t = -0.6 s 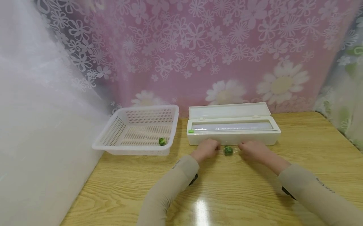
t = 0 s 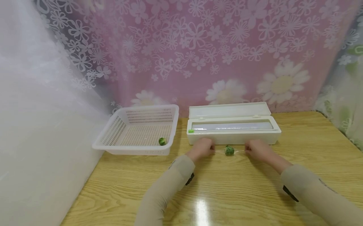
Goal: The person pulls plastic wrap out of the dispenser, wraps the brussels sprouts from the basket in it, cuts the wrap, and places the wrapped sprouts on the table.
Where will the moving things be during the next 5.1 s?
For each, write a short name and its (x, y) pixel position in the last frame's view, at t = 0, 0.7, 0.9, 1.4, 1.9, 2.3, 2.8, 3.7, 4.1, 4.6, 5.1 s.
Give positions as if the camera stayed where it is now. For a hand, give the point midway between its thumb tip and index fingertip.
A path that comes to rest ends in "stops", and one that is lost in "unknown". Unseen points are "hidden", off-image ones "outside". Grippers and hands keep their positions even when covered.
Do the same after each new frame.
green slide cutter tab: (191, 131) (191, 131) (191, 131) (191, 131) (191, 131) (191, 131) (191, 131) (191, 131) (192, 131) (193, 132) (206, 131)
left hand: (218, 152) (214, 143) (208, 133) (199, 130) stops
right hand: (248, 152) (247, 149) (248, 147) (247, 145) (238, 144) (220, 137) (199, 131) (194, 131) (195, 131) (197, 131) (208, 131)

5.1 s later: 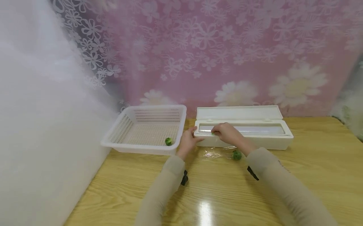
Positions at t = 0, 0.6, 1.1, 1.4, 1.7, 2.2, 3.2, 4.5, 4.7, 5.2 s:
clear plastic wrap sheet: (229, 153) (229, 153) (229, 153) (229, 153) (229, 153) (229, 153) (229, 153) (238, 154) stops
green slide cutter tab: (214, 133) (228, 133) (239, 133) (247, 134) (262, 134) (283, 134) (288, 134) stops
left hand: (205, 132) (204, 132) (205, 132) (204, 132) (204, 132) (205, 132) (204, 132) (211, 153) (208, 153) (206, 154)
right hand: (216, 133) (230, 133) (240, 133) (249, 134) (264, 135) (285, 135) (291, 135) (265, 142) (270, 144) (280, 150)

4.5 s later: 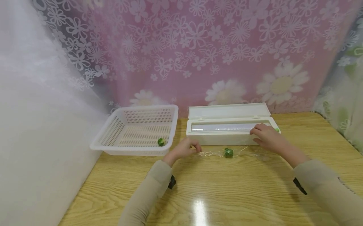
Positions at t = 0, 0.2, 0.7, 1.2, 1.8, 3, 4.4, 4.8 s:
green brussels sprout: (228, 153) (228, 153) (228, 153) (228, 153) (228, 153) (228, 150) (222, 165) (222, 170)
clear plastic wrap sheet: (229, 151) (229, 151) (229, 152) (229, 152) (229, 153) (228, 150) (222, 167) (222, 171)
left hand: (203, 151) (201, 152) (198, 152) (200, 156) (217, 149) (226, 149) (223, 166) (223, 168)
right hand: (255, 138) (259, 140) (269, 146) (270, 156) (247, 151) (231, 152) (227, 168) (227, 172)

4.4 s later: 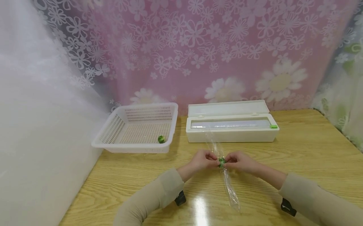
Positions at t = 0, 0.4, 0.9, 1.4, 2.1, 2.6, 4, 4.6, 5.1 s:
green brussels sprout: (221, 161) (221, 166) (222, 168) (220, 166) (224, 166) (225, 166) (229, 166) stops
clear plastic wrap sheet: (222, 164) (221, 167) (221, 167) (219, 165) (224, 159) (225, 159) (229, 163) stops
left hand: (222, 162) (222, 165) (223, 163) (222, 163) (227, 165) (228, 162) (230, 161) stops
right hand: (227, 164) (226, 168) (227, 167) (225, 168) (228, 164) (229, 162) (233, 160) (231, 159) (232, 162)

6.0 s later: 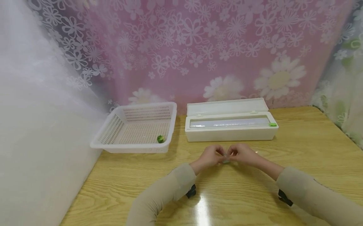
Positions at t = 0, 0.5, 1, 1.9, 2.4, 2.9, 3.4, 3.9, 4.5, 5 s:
left hand: (229, 156) (229, 159) (227, 156) (230, 158) (228, 156) (227, 155) (227, 159) (227, 156) (223, 153) (227, 156)

